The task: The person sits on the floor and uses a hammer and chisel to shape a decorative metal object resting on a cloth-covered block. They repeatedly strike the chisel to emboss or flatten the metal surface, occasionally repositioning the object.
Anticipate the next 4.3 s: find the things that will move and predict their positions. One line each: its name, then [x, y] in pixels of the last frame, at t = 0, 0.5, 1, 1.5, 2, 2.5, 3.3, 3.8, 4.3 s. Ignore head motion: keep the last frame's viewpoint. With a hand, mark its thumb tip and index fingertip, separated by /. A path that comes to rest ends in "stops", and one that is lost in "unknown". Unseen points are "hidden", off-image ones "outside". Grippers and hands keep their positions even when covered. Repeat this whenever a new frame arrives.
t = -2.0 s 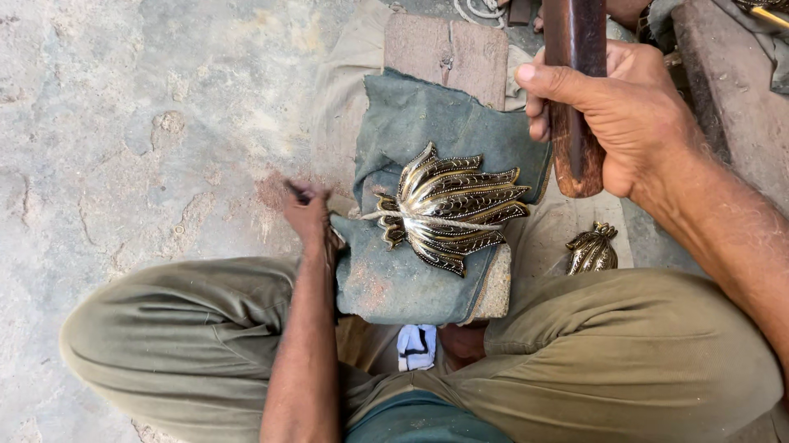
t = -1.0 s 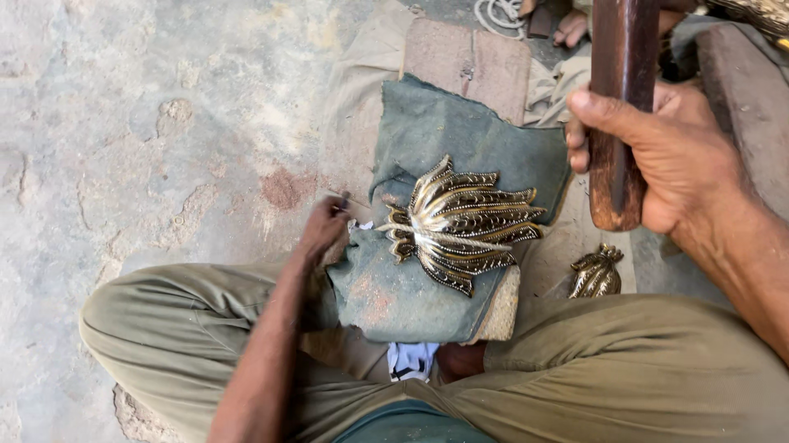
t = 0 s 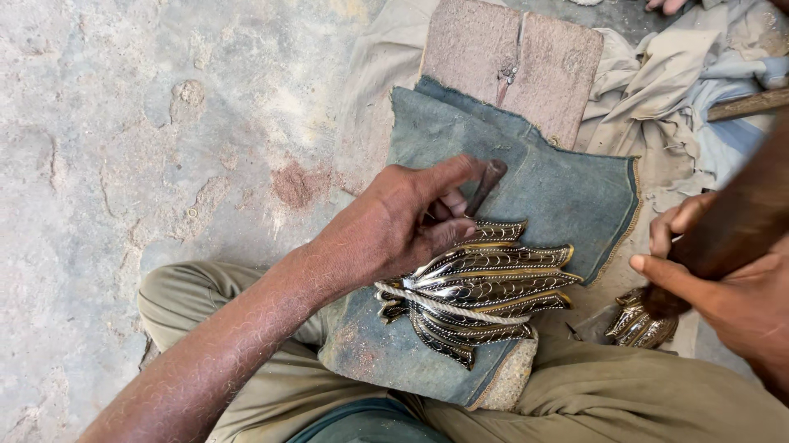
dark wooden mallet stick: [734, 221] [732, 204] [640, 200] [646, 191] [740, 119] [636, 187] [629, 198] [720, 132] [629, 184]
small steel chisel: [483, 192] [503, 213] [499, 209] [492, 212] [477, 212] [472, 213] [459, 221] [459, 217] [455, 216]
left hand: [473, 230]/[493, 179] [481, 229]/[517, 190] [479, 232]/[511, 189] [472, 240]/[497, 198] [464, 237]/[490, 186] [456, 245]/[484, 189] [446, 242]/[475, 193] [446, 248]/[469, 196] [444, 248]/[461, 200]
right hand: [647, 260]/[678, 240] [658, 248]/[673, 244] [680, 247]/[685, 229] [667, 246]/[671, 216] [665, 244]/[669, 193] [686, 243]/[677, 208] [710, 242]/[709, 219] [703, 245]/[705, 203] [695, 223]/[688, 190]

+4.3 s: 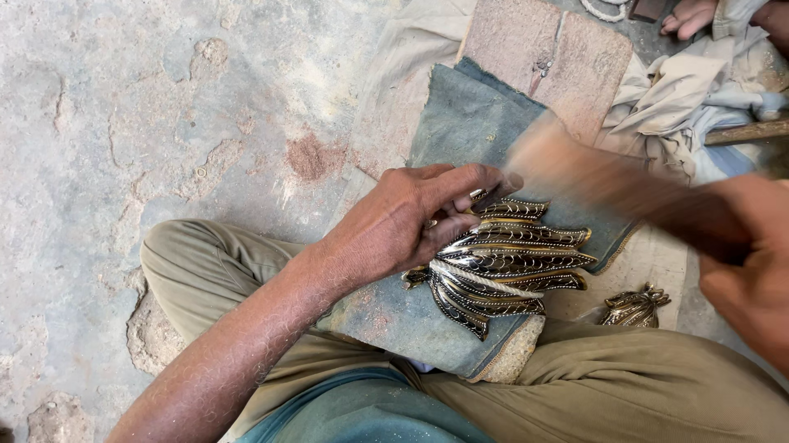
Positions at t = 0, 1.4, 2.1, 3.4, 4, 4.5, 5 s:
dark wooden mallet stick: [635, 191] [665, 127] [594, 188] [493, 265] [502, 249] hidden hidden
small steel chisel: [492, 197] [471, 199] [462, 206] [343, 203] [365, 179] [461, 190] [451, 181]
flat grey sharpening stone: [589, 316] [589, 316] [589, 316] [589, 316] [662, 332] [666, 339] outside
left hand: [477, 225]/[499, 183] [461, 230]/[477, 178] [458, 232]/[466, 188] [372, 224]/[369, 206] [385, 212]/[377, 190] [479, 220]/[474, 199] [463, 205]/[467, 184]
right hand: [688, 229]/[686, 200] [675, 216]/[667, 170] [690, 236]/[653, 191] [531, 281]/[544, 275] [617, 325]/[648, 326] [573, 274]/[606, 266] outside

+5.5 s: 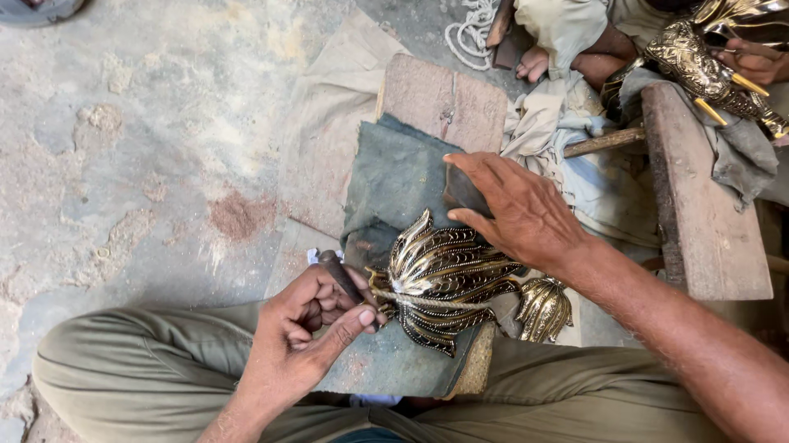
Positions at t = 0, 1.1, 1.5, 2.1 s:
small steel chisel: [348, 284] [572, 298] [563, 259] [550, 245]
flat grey sharpening stone: [466, 191] [523, 206] [517, 197] [503, 197]
left hand: [364, 315]/[364, 289] [471, 222]/[519, 186] [483, 232]/[517, 192] [488, 237]/[520, 194]
right hand: [453, 220]/[452, 159] [570, 307]/[564, 277] [546, 252]/[547, 235] [534, 239]/[532, 219]

